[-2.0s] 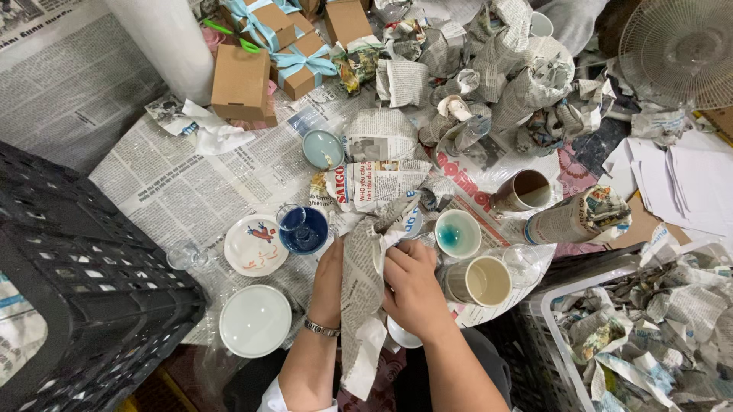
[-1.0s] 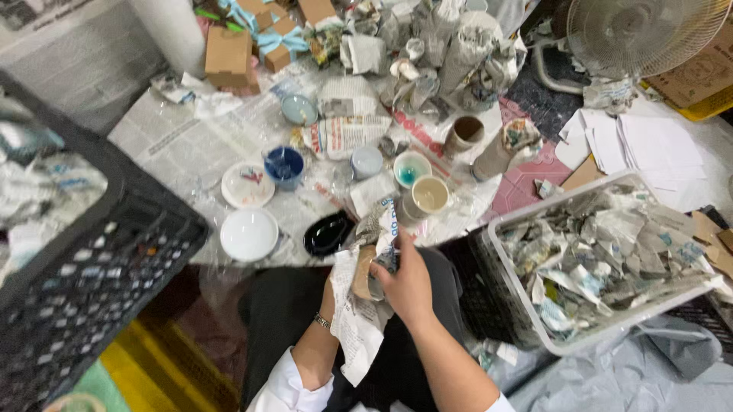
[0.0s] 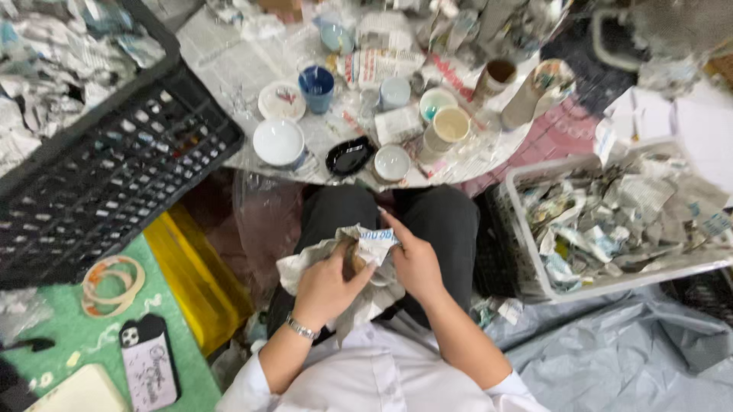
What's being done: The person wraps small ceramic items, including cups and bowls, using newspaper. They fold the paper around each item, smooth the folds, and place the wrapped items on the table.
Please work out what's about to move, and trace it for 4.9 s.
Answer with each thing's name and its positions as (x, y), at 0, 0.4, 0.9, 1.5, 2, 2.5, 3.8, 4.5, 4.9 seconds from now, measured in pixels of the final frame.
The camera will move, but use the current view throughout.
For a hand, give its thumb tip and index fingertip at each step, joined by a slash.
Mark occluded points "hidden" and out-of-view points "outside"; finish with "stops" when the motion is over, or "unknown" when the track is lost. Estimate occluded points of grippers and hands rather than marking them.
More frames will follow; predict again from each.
newspaper sheet with blue headline: (357, 269) (347, 274) (366, 274) (350, 272) (351, 264) (351, 262) (319, 252) (321, 255) (336, 243)
small white bowl with tan outside: (357, 256) (350, 265) (296, 226) (277, 79) (292, 86) (286, 74) hidden hidden hidden
left hand: (371, 270)/(351, 244) (353, 267)/(349, 252) (278, 226)/(286, 224) (261, 57)/(248, 54) (278, 69)/(276, 70) (275, 65)/(264, 57) (350, 269)/(343, 239) (348, 262)/(342, 251) (365, 263)/(366, 237)
right hand: (393, 250)/(384, 214) (388, 255)/(374, 234) (405, 244)/(399, 226) (386, 240)/(379, 230) (389, 238)/(382, 224) (391, 233)/(385, 220) (332, 299)/(338, 235) (352, 270)/(357, 222) (382, 236)/(378, 222)

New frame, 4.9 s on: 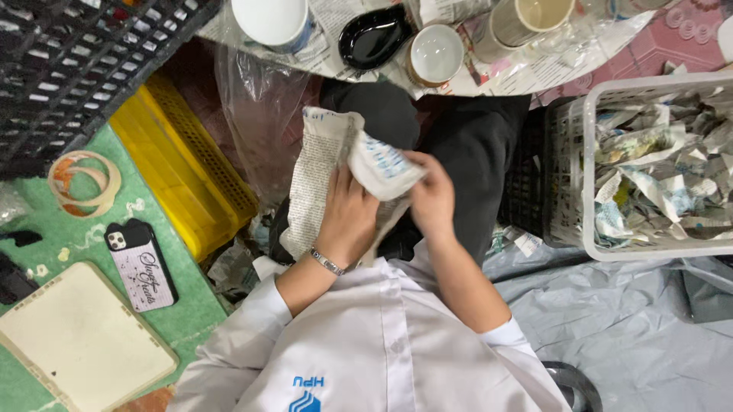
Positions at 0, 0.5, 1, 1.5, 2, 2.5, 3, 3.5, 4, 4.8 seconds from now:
newspaper sheet with blue headline: (344, 172) (354, 198) (359, 225) (352, 204) (343, 209) (349, 213) (344, 201) (345, 195) (357, 186) (336, 194)
left hand: (378, 203)/(384, 171) (291, 231)/(323, 218) (325, 254)/(338, 246) (346, 249)/(337, 244) (322, 238)/(329, 209) (306, 215)/(305, 210) (302, 199)/(294, 200) (332, 216)/(320, 183) (369, 207)/(363, 166) (370, 204)/(361, 180)
right hand: (405, 170)/(402, 148) (401, 161)/(393, 155) (422, 233)/(447, 232) (401, 252)/(399, 217) (396, 235)/(385, 215) (402, 221)/(400, 213) (393, 194)/(387, 191) (385, 184)/(392, 187) (411, 201)/(414, 194) (361, 239)/(344, 217)

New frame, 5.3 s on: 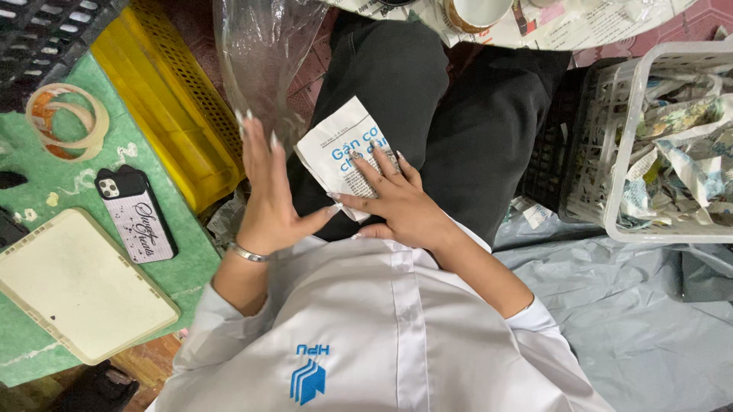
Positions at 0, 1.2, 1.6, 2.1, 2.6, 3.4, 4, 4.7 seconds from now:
newspaper sheet with blue headline: (347, 154) (372, 158) stops
left hand: (339, 212)/(286, 139) (369, 209)/(354, 143) stops
right hand: (358, 241)/(342, 202) (414, 181)/(404, 154) (411, 179)/(408, 150) (413, 178)/(410, 153) (402, 192)/(393, 182) (412, 180)/(417, 163) (409, 179)/(403, 169) (401, 179)/(403, 162)

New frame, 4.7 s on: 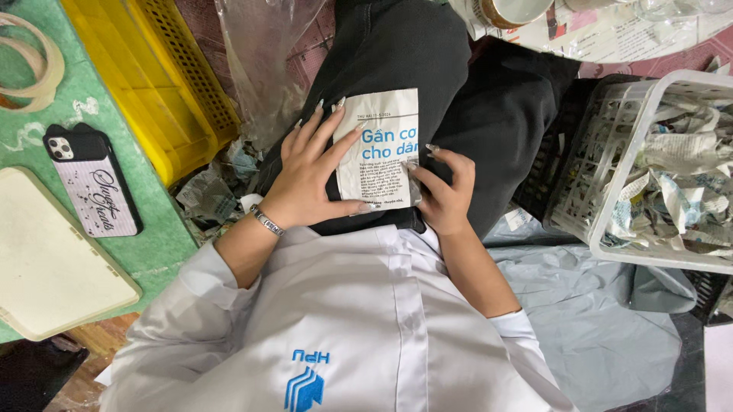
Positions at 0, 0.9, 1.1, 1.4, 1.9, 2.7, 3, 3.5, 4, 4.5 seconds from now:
newspaper sheet with blue headline: (380, 150) (380, 148) (381, 148) (381, 149) (374, 150) (384, 166) (372, 175) (372, 172) (371, 170) (371, 150)
left hand: (365, 209)/(358, 132) (364, 207)/(358, 131) (364, 207)/(360, 133) (366, 206)/(360, 132) (365, 228)/(377, 165) (357, 182)/(366, 168) (343, 188)/(353, 184) (331, 198)/(343, 191) (337, 205)/(343, 190) (344, 158)/(330, 160)
right hand: (406, 180)/(412, 163) outside outside outside (416, 171)/(390, 157) (417, 197)/(418, 185) (406, 199)/(400, 195) (407, 198)/(401, 186) (405, 194)/(395, 177) (391, 167)/(414, 167)

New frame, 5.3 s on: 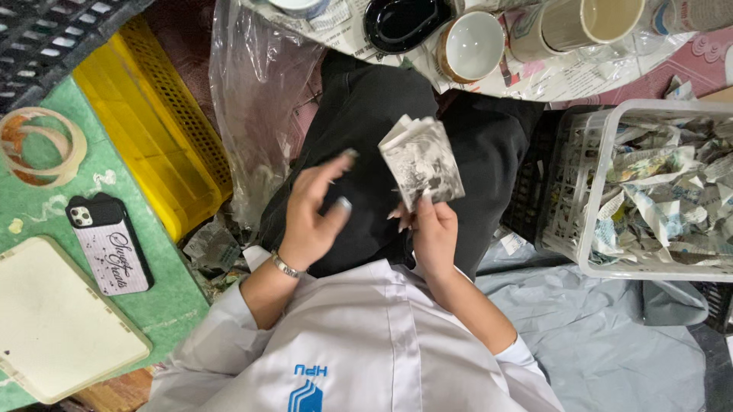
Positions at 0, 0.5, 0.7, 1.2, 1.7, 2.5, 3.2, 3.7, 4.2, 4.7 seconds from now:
newspaper sheet with blue headline: (421, 162) (375, 197) (380, 223) (393, 212) outside outside stops
left hand: (350, 196)/(345, 158) (360, 193)/(346, 195) (368, 213)/(357, 203) (363, 225)/(358, 215) (370, 213)/(373, 207) (506, 77)/(520, 103) outside outside outside outside
right hand: (419, 197)/(401, 209) (389, 246)/(384, 207) (386, 226)/(380, 216) (403, 220)/(397, 214) outside (538, 104)/(529, 88) outside outside outside outside

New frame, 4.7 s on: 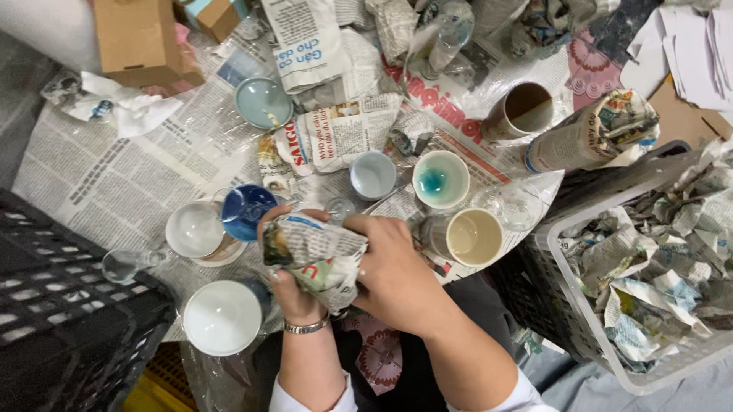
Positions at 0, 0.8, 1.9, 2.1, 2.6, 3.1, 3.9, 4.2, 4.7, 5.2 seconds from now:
newspaper-wrapped cup: (315, 255) (310, 247) (328, 220) (328, 226) (306, 236) (308, 241) (330, 225) (335, 227) (331, 222) (328, 223)
left hand: (278, 274)/(286, 209) (281, 270)/(276, 209) (310, 240)/(304, 187) (308, 235)/(309, 184) (264, 231)/(280, 193) (269, 238)/(288, 197) (293, 233)/(293, 190) (300, 227)/(305, 191) (291, 226)/(298, 190) (287, 226)/(291, 192)
right hand: (343, 297)/(331, 255) (331, 315)/(329, 225) (342, 259)/(348, 201) (334, 265)/(354, 213) (343, 251)/(351, 232) (341, 282)/(330, 226) (353, 239)/(380, 219) (392, 220)/(392, 218) (390, 216)/(382, 215) (383, 218)/(375, 212)

